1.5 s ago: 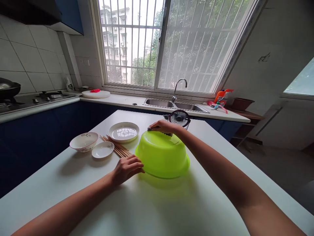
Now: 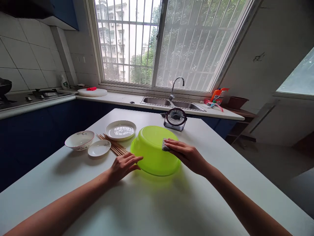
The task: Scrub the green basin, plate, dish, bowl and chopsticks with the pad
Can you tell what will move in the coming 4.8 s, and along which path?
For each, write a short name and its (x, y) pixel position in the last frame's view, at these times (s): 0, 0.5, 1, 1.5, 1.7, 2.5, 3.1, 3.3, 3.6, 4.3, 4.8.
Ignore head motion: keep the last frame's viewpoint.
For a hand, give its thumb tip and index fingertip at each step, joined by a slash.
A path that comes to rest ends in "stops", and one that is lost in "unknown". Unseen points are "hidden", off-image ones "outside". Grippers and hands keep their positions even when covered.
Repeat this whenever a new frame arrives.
gray scrub pad: (167, 146) (143, 141) (147, 129) (166, 132) (167, 137) (142, 131) (137, 133) (145, 131) (154, 129) (157, 129) (145, 139)
right hand: (172, 151)/(163, 144) (144, 142)/(137, 141) (146, 130)/(141, 130) (163, 133)/(159, 131) (168, 138)/(162, 136) (142, 131)/(137, 131) (138, 133)/(132, 133) (147, 131)/(140, 131) (155, 130)/(149, 128) (158, 131)/(151, 129) (147, 139)/(141, 138)

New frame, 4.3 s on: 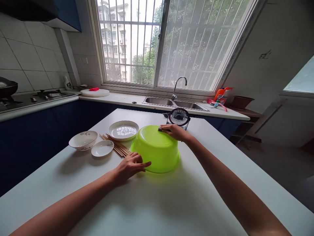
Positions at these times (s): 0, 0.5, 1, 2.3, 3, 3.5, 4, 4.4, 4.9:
green plastic basin: (156, 149) (157, 151) (155, 150) (157, 150) (158, 151) (164, 141) (160, 124) (153, 123) (154, 121)
gray scrub pad: (162, 130) (150, 140) (164, 133) (170, 135) (161, 147) (198, 156) (173, 163) (169, 167) (171, 169)
left hand: (144, 168)/(152, 165) (146, 169)/(152, 165) (145, 169)/(152, 165) (146, 169)/(153, 166) (147, 169)/(154, 166) (149, 156)/(155, 151) (148, 126)/(146, 121) (130, 115)/(128, 114) (125, 115)/(126, 113)
right hand: (162, 132)/(156, 129) (153, 140)/(145, 139) (165, 134)/(158, 131) (172, 136)/(166, 133) (170, 152)/(161, 145) (209, 149)/(200, 142) (183, 170)/(173, 162) (168, 178)/(158, 166) (176, 171)/(169, 159)

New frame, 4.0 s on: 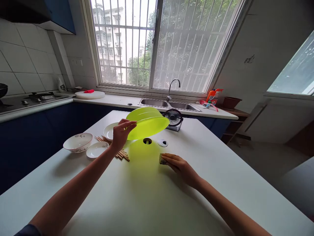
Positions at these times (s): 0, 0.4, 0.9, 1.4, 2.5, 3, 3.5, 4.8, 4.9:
green plastic basin: (146, 123) (142, 124) (143, 122) (152, 127) (208, 136) (219, 141) (222, 143) (219, 143) (219, 143)
gray scrub pad: (166, 161) (162, 165) stops
left hand: (137, 126)/(136, 122) (121, 116)/(119, 115) (117, 117)/(118, 115) (125, 118)/(126, 118) (198, 140)/(191, 128) (203, 155)/(205, 144) (199, 159)/(200, 153) (134, 143)/(137, 142) (128, 140)/(131, 139)
right hand: (168, 163)/(160, 157) (156, 172)/(148, 162) (162, 165)/(155, 154) (167, 159)/(161, 150) (224, 148)/(219, 146) (233, 151)/(228, 149) (237, 152)/(232, 151) (158, 177)/(150, 163) (156, 174)/(147, 164)

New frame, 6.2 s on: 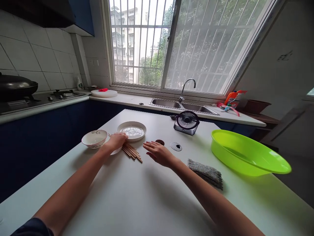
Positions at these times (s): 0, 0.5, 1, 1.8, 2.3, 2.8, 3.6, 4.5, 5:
gray scrub pad: (205, 174) (205, 174) (205, 174) (205, 174) (205, 174) (205, 174) (205, 174) (196, 168) (188, 163)
large white plate: (132, 131) (132, 130) (136, 131) (161, 140) (169, 151) (168, 155) (169, 156) (173, 158) (170, 157)
left hand: (126, 140)/(126, 143) (124, 138)/(125, 143) (130, 136)/(130, 140) (156, 156)/(155, 152) (156, 163)/(157, 151) (156, 170)/(155, 154) (157, 167)/(157, 157) (165, 171)/(160, 169) (167, 175)/(159, 170)
right hand: (148, 152)/(141, 146) (137, 139)/(136, 139) (143, 137)/(143, 138) (177, 157)/(176, 157) (192, 170)/(189, 170) (191, 173)/(186, 173) (191, 172)/(185, 172) (207, 176)/(199, 168) (197, 165)/(188, 160)

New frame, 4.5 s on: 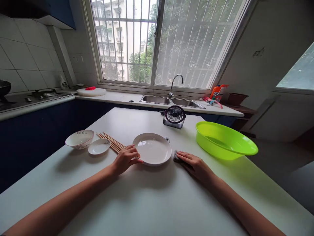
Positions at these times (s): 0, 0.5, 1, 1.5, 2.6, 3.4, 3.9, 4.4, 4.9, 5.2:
gray scrub pad: (180, 158) (172, 153) (153, 159) (171, 154) (169, 153) (170, 155) (173, 155) stops
large white plate: (152, 149) (149, 148) (144, 146) (146, 145) (146, 143) (148, 144) (151, 143) (152, 145) stops
left hand: (143, 161)/(139, 160) (145, 165)/(139, 162) (143, 165)/(136, 162) (145, 163)/(138, 161) (144, 146)/(139, 157) (141, 144)/(135, 154) (149, 155)/(148, 155) (147, 157)/(147, 159) (142, 157)/(142, 159) (149, 163)/(150, 160)
right hand: (181, 162)/(175, 156) (171, 153)/(163, 150) (153, 161)/(154, 166) (156, 166)/(155, 166) (149, 159)/(153, 159) (154, 160)/(156, 160) (155, 157)/(157, 158) (155, 164)/(158, 162) (158, 162)/(160, 162) (156, 161)/(159, 162)

